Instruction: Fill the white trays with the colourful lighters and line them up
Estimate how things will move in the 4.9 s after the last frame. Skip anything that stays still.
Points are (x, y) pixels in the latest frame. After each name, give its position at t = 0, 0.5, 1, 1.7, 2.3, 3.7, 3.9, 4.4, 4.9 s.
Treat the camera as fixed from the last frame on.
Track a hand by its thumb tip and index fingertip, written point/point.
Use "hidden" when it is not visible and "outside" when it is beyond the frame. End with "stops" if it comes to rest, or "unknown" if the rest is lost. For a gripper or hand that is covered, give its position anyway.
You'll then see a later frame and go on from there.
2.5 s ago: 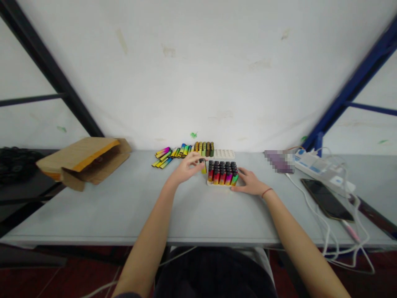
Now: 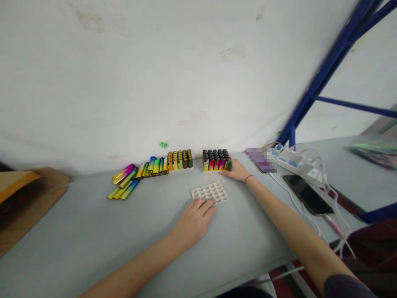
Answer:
white tray of black-capped lighters: (216, 162) (211, 160) (205, 158) stops
yellow lighter with black cap: (206, 165) (201, 163) (196, 162) stops
magenta and gold lighter: (125, 173) (125, 173) (125, 173) (129, 174) (159, 190) (172, 191) (190, 178) (216, 177) (216, 178)
left hand: (206, 215)/(216, 212) (206, 218)/(214, 212) (134, 173)/(129, 168) (134, 173)/(131, 172) (154, 167)/(163, 179) (170, 177)/(174, 191) (198, 174)/(195, 179) (220, 180)/(220, 177) (217, 182)/(217, 174)

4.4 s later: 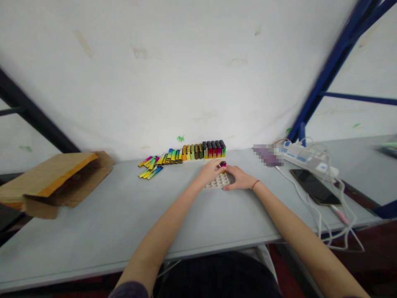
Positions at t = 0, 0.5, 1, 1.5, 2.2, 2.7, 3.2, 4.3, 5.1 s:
blue and gold lighter: (154, 172) (154, 172) (160, 170) (177, 170) (183, 175) (181, 174) (183, 175) (223, 170) (224, 168)
green and gold lighter: (145, 173) (145, 173) (145, 173) (145, 173) (145, 173) (145, 173) (145, 173) (145, 173) (164, 163)
left hand: (226, 168)/(227, 166) (223, 169)/(224, 163) (164, 171)/(159, 174) (176, 161)/(178, 166) (179, 166)/(183, 176) (178, 164)/(182, 176) (181, 167)/(184, 176) (225, 171)/(227, 168) (155, 164)/(151, 168)

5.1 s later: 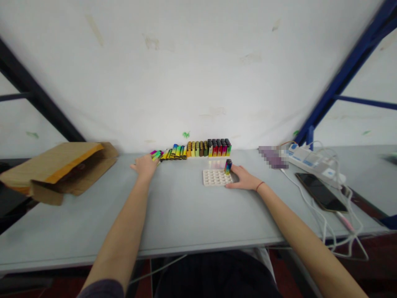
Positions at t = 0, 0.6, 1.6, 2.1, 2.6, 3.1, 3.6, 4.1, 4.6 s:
green and gold lighter: (169, 157) (188, 149) (189, 165) (191, 167) (208, 162) (226, 169) stops
gold lighter: (150, 167) (150, 167) (150, 167) (150, 167) (150, 167) (150, 167) (150, 167) (153, 164) (171, 167)
left hand: (158, 159)/(154, 162) (189, 143)/(190, 150) (186, 158)/(190, 167) (188, 159)/(191, 167) (214, 162)/(213, 162) (228, 170)/(229, 167) (220, 166)/(222, 163) (159, 163)/(157, 165) (174, 167)/(172, 170)

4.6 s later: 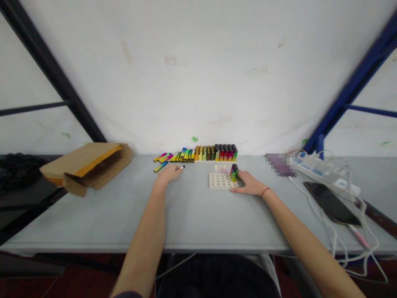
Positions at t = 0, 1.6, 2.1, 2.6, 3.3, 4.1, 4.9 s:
gold lighter: (181, 168) hidden hidden (233, 178) stops
blue and gold lighter: (161, 166) (161, 166) (161, 166) (161, 166) (161, 166) (172, 166) (203, 168)

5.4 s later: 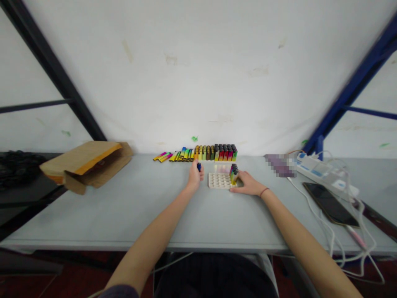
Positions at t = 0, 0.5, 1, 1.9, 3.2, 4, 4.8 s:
blue and gold lighter: (199, 167) (197, 168) (199, 167) (234, 180) stops
magenta and gold lighter: (167, 157) (167, 157) (167, 157) (167, 157) (168, 155) (187, 172) (202, 168)
green and gold lighter: (163, 156) (163, 156) (163, 156) (163, 156) (165, 154) (183, 169) (185, 168)
magenta and gold lighter: (160, 156) (160, 156) (160, 156) (160, 156) (162, 154) (179, 171) (180, 170)
left hand: (197, 157)/(199, 169) (194, 159)/(198, 169) (197, 159)/(199, 169) (235, 182)/(237, 178) (166, 159)/(167, 155) (186, 177)/(185, 171) (202, 168)/(202, 170)

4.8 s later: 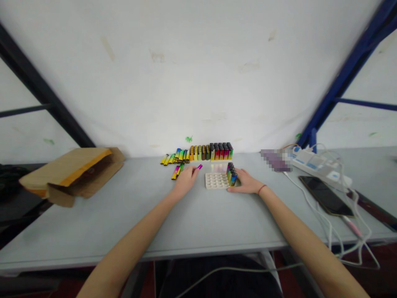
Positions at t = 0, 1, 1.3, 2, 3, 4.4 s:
magenta and gold lighter: (198, 169) (192, 175) (191, 174) (192, 175) (223, 168) (224, 168)
left hand: (198, 169)/(198, 171) (190, 166)/(191, 178) (188, 164)/(190, 178) (191, 164)/(194, 177) (223, 167)/(225, 163) (183, 164)/(182, 168)

